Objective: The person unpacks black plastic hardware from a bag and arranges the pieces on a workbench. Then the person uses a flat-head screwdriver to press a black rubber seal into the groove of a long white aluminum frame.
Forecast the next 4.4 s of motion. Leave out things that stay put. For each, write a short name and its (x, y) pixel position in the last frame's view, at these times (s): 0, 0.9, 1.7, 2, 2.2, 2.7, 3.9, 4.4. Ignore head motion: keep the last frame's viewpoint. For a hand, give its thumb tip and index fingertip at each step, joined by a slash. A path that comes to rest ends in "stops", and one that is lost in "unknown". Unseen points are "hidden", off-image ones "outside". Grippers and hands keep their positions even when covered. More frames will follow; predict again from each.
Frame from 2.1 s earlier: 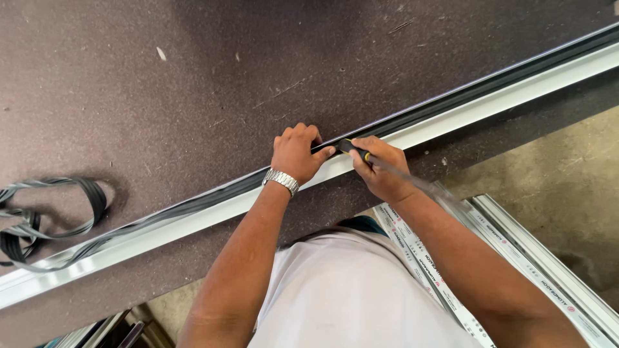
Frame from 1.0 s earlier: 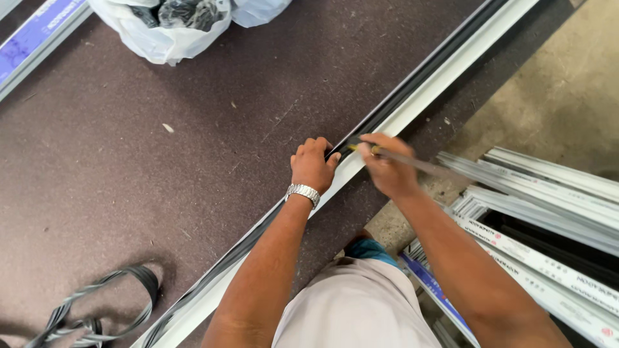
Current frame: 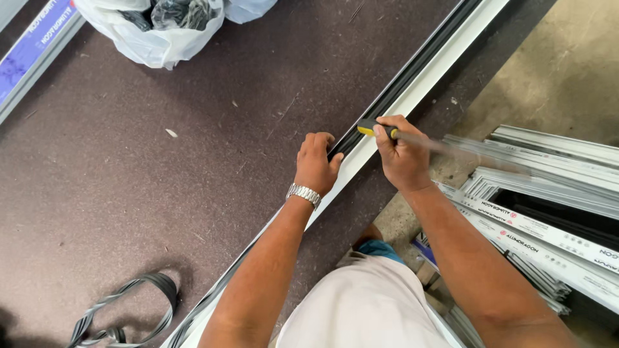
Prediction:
long metal tool with black and yellow handle: (427, 144) (412, 125) (418, 136) (421, 138) (402, 141) (386, 140) (412, 144) (432, 130)
long black rubber seal: (315, 170) (319, 162) (315, 163) (315, 156) (312, 166) (313, 160) (311, 161) (311, 167)
left hand: (341, 157)/(333, 142) (341, 146)/(337, 143) (336, 146)/(332, 146) (335, 147)/(332, 146) (335, 148)/(331, 146) (333, 150)/(330, 148) (330, 148)/(326, 148) (329, 154)/(325, 153)
right hand: (371, 131)/(372, 127) (361, 122)/(366, 115) (364, 123)/(368, 121) (361, 124)/(365, 122) (357, 134)/(361, 129) (356, 131)/(359, 128) (359, 120)/(363, 116) (373, 110)/(376, 109)

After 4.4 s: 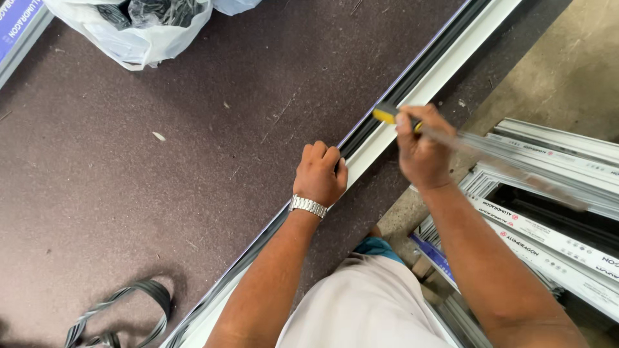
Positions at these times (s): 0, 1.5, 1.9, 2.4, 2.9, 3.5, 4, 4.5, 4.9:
long metal tool with black and yellow handle: (455, 144) (415, 162) (518, 232) (526, 178) (497, 172) (495, 64) (502, 126) (524, 132) (479, 132)
long black rubber seal: (321, 176) (331, 195) (283, 256) (300, 259) (333, 233) (335, 233) (334, 237) (333, 238) (336, 242)
left hand: (340, 163)/(336, 162) (351, 176)/(347, 175) (307, 242)/(305, 231) (323, 244)/(308, 237) (362, 208)/(346, 216) (361, 205)/(344, 219) (357, 208)/(340, 221) stops
right hand: (390, 119)/(393, 118) (365, 162)/(366, 154) (486, 211)/(468, 194) (518, 178)/(497, 145) (484, 154)/(450, 154) (466, 97)/(464, 88) (445, 169)/(437, 157) (430, 167)/(427, 157) (426, 171)/(421, 163)

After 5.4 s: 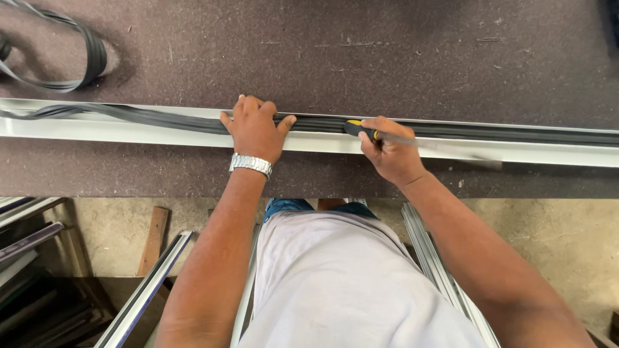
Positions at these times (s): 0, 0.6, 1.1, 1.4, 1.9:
long metal tool with black and yellow handle: (416, 143) (421, 145) (399, 143) (412, 157) (391, 154)
right hand: (359, 135)/(364, 126) (350, 128)/(354, 117) (343, 133)/(347, 122) (343, 131)/(346, 120) (333, 133)/(336, 122)

